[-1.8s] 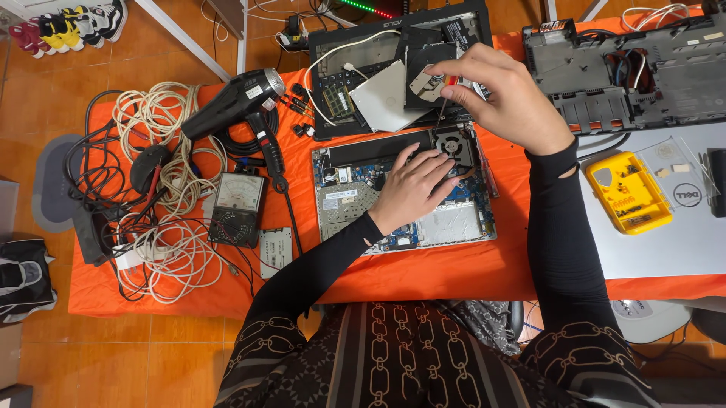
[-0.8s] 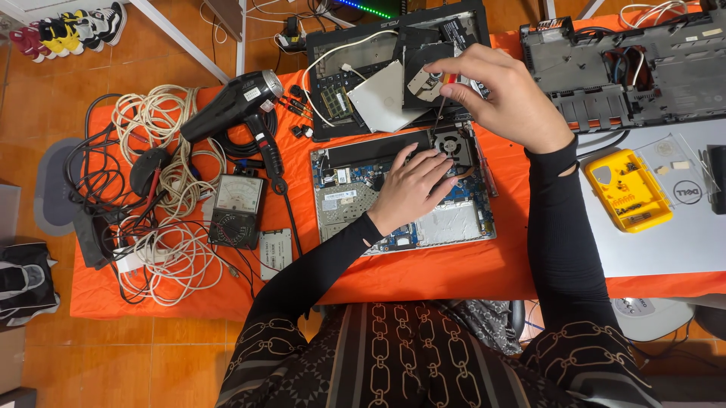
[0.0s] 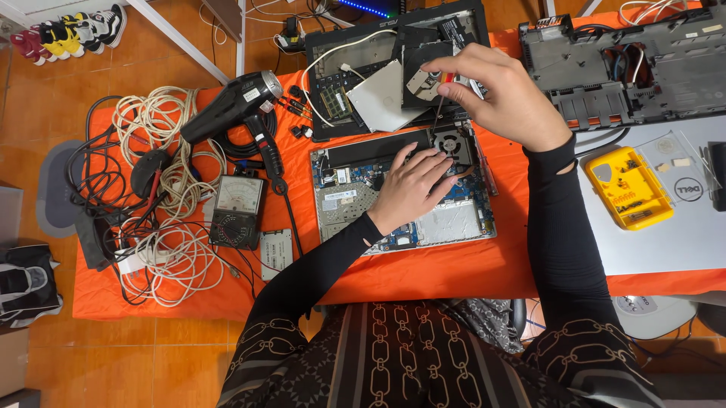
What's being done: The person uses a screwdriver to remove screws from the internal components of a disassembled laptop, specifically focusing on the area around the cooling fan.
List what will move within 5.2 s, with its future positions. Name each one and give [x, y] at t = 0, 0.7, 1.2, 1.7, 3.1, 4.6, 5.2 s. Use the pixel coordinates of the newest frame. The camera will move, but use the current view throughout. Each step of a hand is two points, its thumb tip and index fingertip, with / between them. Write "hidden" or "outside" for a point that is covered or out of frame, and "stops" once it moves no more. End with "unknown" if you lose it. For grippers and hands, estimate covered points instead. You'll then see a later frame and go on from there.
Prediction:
small screwdriver with yellow and red handle: [442, 95] [440, 96] [446, 92] [444, 97] [461, 100] [462, 78] [461, 96]
left hand: [453, 181]/[448, 163] [454, 183]/[449, 164] [412, 380]/[452, 357] outside [442, 195]/[439, 170] [452, 205]/[455, 163] [445, 208]/[454, 170]
right hand: [438, 93]/[427, 67] [435, 96]/[425, 73] [443, 90]/[428, 56] [446, 92]/[434, 65] [455, 100]/[445, 70] [469, 80]/[459, 46] [458, 106]/[447, 71]

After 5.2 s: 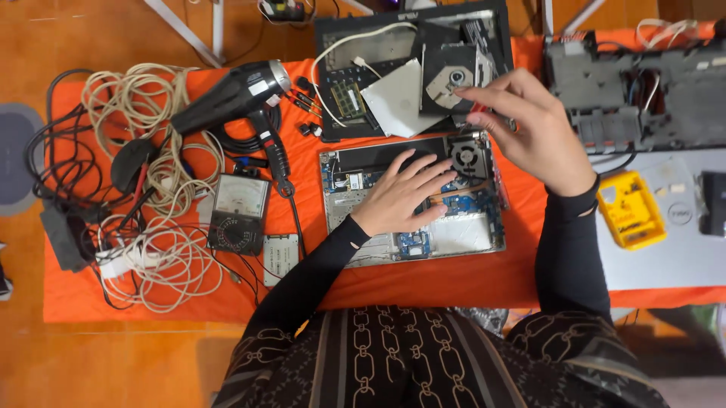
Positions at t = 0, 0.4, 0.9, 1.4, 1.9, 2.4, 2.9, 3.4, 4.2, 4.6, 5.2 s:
small screwdriver with yellow and red handle: [472, 117] [473, 115] [470, 115] [458, 117] [455, 122] [458, 121] [459, 120] [460, 120] [457, 115] stops
left hand: [444, 211]/[452, 172] [442, 208]/[451, 171] [441, 206]/[448, 168] [439, 200]/[445, 162] [438, 203]/[444, 162] [438, 202]/[444, 161] [437, 201]/[443, 162] [437, 202]/[444, 161] [432, 197]/[434, 174] [412, 185]/[428, 185] [409, 183]/[432, 182]
right hand: [467, 124]/[460, 92] [469, 119]/[464, 83] [470, 118]/[459, 89] [458, 118]/[446, 87] [456, 123]/[440, 98] [455, 126]/[440, 98] [458, 126]/[441, 96] [460, 122]/[442, 97] [458, 118]/[445, 91] stops

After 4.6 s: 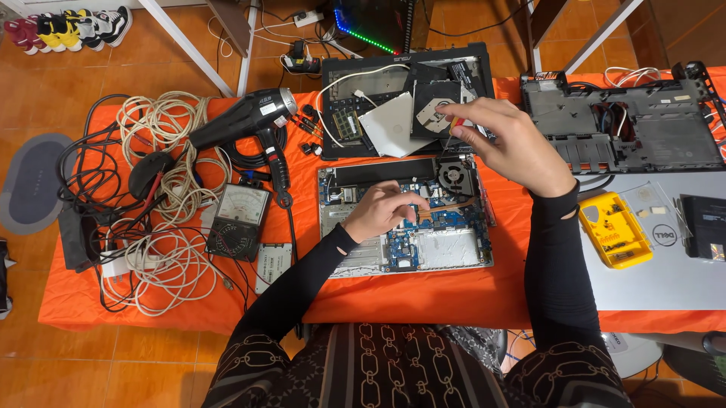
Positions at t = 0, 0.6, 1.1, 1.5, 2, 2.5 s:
left hand: [411, 209]/[425, 208] [409, 207]/[430, 206] [404, 204]/[419, 201] [408, 200]/[423, 194] [424, 214]/[430, 193] [432, 223]/[438, 191]

